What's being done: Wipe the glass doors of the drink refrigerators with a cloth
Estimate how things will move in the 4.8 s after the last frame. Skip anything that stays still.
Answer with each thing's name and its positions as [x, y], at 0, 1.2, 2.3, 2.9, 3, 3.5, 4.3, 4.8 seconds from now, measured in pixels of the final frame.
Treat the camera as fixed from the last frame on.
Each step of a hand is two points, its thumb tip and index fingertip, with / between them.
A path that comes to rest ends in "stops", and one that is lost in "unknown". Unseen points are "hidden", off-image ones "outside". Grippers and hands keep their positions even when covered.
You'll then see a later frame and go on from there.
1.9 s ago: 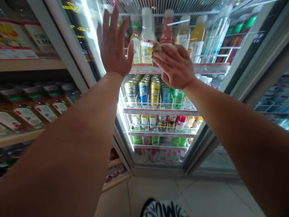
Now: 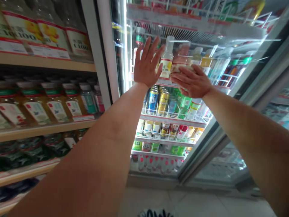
crumpled beige cloth: [183, 74] [200, 56] [185, 70] [186, 70] [186, 70] [201, 52] [166, 62] [162, 55]
left hand: [159, 66]/[165, 46] [160, 65]/[164, 45] [161, 66]/[164, 45] [160, 64]/[164, 45] [160, 64]/[165, 45] [160, 66]/[164, 45] [161, 70]/[167, 50] [158, 68]/[162, 55]
right hand: [179, 87]/[171, 76] [189, 77]/[187, 61] [181, 88]/[178, 72] [181, 89]/[179, 73] [180, 89]/[177, 75] [191, 77]/[187, 62] [176, 74]/[177, 51] [204, 83]/[210, 66]

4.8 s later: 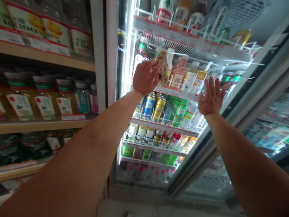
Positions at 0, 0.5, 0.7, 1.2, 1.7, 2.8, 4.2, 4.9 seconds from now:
crumpled beige cloth: [162, 65] [165, 70] [170, 73] [178, 79] [169, 65] [169, 86] [177, 68] [176, 85]
left hand: [158, 76]/[162, 65] [165, 84]/[168, 74] [164, 83]/[178, 73] [169, 86]/[183, 82] [160, 79]/[173, 70] [160, 93]/[173, 88] [169, 85]/[180, 75] [168, 97]/[179, 87]

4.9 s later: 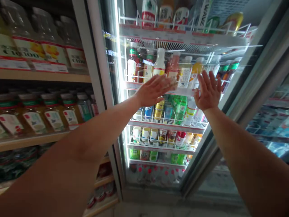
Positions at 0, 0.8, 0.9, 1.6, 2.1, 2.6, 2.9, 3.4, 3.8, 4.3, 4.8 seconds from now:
crumpled beige cloth: [169, 84] [165, 77] [169, 100] [172, 92] [170, 105] [175, 78] [180, 96] [181, 67] [183, 74] [185, 79] [188, 89]
left hand: [163, 97]/[173, 86] [156, 89]/[169, 85] [158, 99]/[170, 100] [162, 96]/[174, 97] [162, 102]/[171, 105] [166, 88]/[178, 85] [171, 96]/[183, 97] [173, 84]/[186, 77] [174, 87]/[186, 81] [176, 92]/[189, 86] [177, 95]/[190, 91]

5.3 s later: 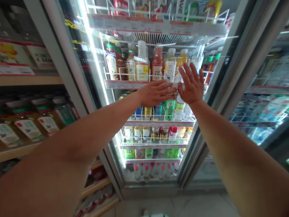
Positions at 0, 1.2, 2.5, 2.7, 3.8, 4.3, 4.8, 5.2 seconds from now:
crumpled beige cloth: [173, 92] [176, 82] [198, 52] [176, 78] [199, 62] [205, 58] [185, 60] [182, 61]
left hand: [163, 96]/[175, 93] [168, 90]/[177, 80] [167, 85]/[171, 68] [168, 85]/[171, 69] [133, 77]/[136, 59] stops
right hand: [180, 84]/[179, 68] [175, 87]/[179, 69] [190, 67]/[183, 60] [176, 86]/[169, 80] [193, 72]/[189, 66] [197, 76]/[193, 62] [177, 76]/[173, 63] [176, 74]/[170, 63]

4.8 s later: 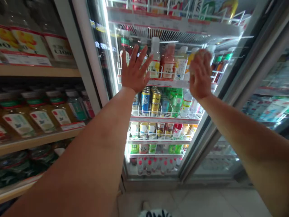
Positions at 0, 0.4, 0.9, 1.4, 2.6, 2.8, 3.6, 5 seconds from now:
crumpled beige cloth: [201, 59] [198, 60] [196, 68] [193, 68] [194, 53] [182, 71] [191, 51] [156, 53]
left hand: [149, 73]/[153, 56] [148, 73]/[153, 56] [149, 74]/[153, 55] [147, 75]/[153, 55] [147, 74]/[152, 56] [146, 73]/[151, 55] [146, 73]/[151, 55] [146, 68]/[142, 50]
right hand: [192, 74]/[189, 61] [191, 72]/[186, 61] [193, 77]/[188, 66] [193, 79]/[186, 70] [186, 74]/[177, 63] [184, 82]/[174, 75] [182, 72]/[173, 62] [157, 68]/[147, 59]

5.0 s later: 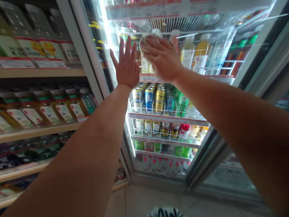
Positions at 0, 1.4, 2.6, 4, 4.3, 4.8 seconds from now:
crumpled beige cloth: [148, 43] [225, 68] [192, 67] [156, 40] [146, 64] [170, 48]
right hand: [150, 60]/[140, 52] [219, 78]/[215, 62] [191, 79]/[183, 69] [155, 65]/[144, 53] [149, 77]/[139, 71] [167, 69]/[158, 59]

